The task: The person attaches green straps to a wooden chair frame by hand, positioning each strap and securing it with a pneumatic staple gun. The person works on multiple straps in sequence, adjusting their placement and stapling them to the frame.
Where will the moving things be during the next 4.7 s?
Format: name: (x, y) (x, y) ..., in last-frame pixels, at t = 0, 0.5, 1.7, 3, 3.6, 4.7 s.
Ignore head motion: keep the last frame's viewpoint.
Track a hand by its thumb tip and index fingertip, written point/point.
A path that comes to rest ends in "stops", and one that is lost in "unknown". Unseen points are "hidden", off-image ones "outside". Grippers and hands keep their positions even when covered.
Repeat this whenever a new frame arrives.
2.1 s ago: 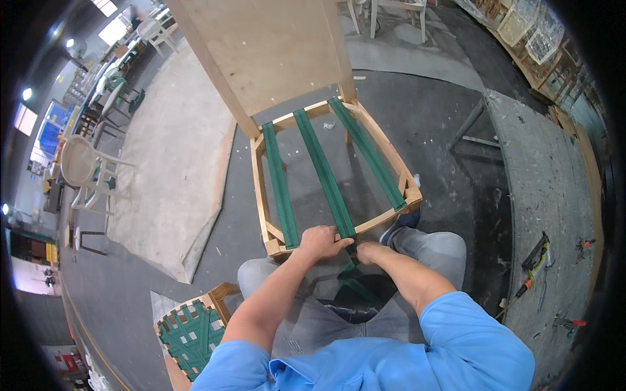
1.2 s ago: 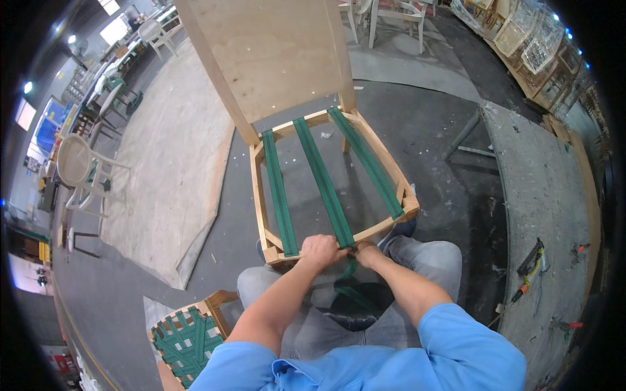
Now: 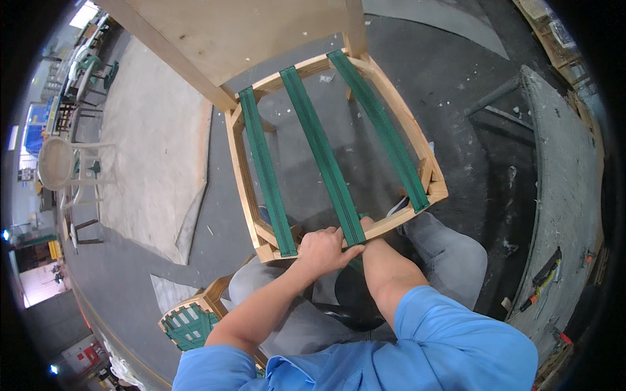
long green webbing strap: (330, 171) (331, 191) (329, 183) (321, 184) (324, 182) (325, 171)
left hand: (362, 248)/(340, 237) (361, 251)/(344, 241) (361, 251)/(343, 239) (358, 221)/(347, 237) (362, 222)/(354, 230) (359, 215)/(352, 225)
right hand: (349, 215)/(348, 224) (351, 221)/(352, 228) (356, 205)/(359, 218) (336, 149)/(329, 157) (339, 154)/(331, 163) (548, 267)/(547, 267)

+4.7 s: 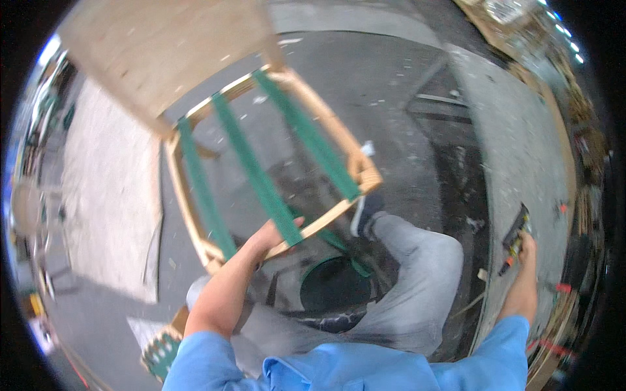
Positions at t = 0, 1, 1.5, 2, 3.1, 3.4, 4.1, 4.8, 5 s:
wooden chair frame: (228, 115) (215, 116) (214, 118) (214, 116) (219, 117) (219, 117) (209, 117) stops
long green webbing strap: (264, 186) (287, 175) (286, 175) (286, 172) (265, 181) stops
pneumatic staple gun: (516, 235) (324, 258) (327, 255) (320, 259) (414, 297) (415, 312) (341, 285) (314, 252) (313, 252)
left hand: (303, 221)/(300, 234) (314, 220)/(315, 226) (314, 220)/(314, 226) (317, 221)/(315, 227) (289, 243)/(287, 241) (306, 235)/(295, 225) (272, 204)/(284, 212) (282, 200)/(293, 207) (282, 199)/(292, 206)
right hand: (519, 229)/(518, 229) (310, 254)/(320, 249) (313, 254)/(323, 249) (307, 257)/(318, 250) (413, 278)/(408, 263) (407, 290)/(403, 267) (331, 272)/(336, 263) (305, 246)/(314, 241) (305, 246)/(315, 242)

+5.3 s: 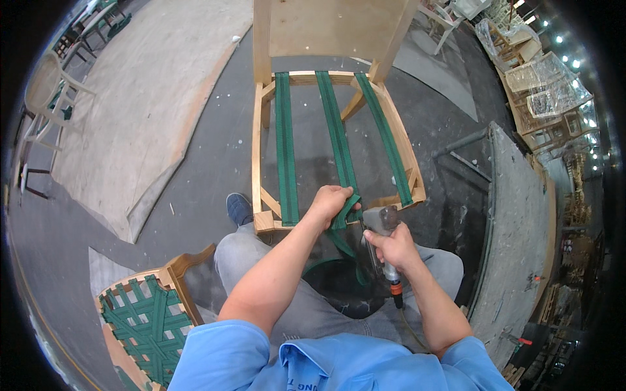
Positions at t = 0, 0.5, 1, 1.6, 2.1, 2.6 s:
wooden chair frame: (325, 88) (323, 87) (332, 88) (345, 93) stops
long green webbing strap: (343, 164) (344, 164) (346, 158) (359, 183) stops
pneumatic staple gun: (379, 237) (370, 239) (441, 261) (449, 303) (450, 307) (441, 310)
left hand: (352, 188)/(355, 196) (352, 187)/(356, 196) (347, 184)/(336, 178) (441, 331)/(445, 309) (447, 295)/(453, 304) (441, 300)/(445, 299)
right hand: (365, 232)/(373, 233) (356, 234)/(362, 235) (459, 239)/(443, 233) (479, 277)/(458, 259) (455, 273)/(431, 276) (493, 303)/(498, 298)

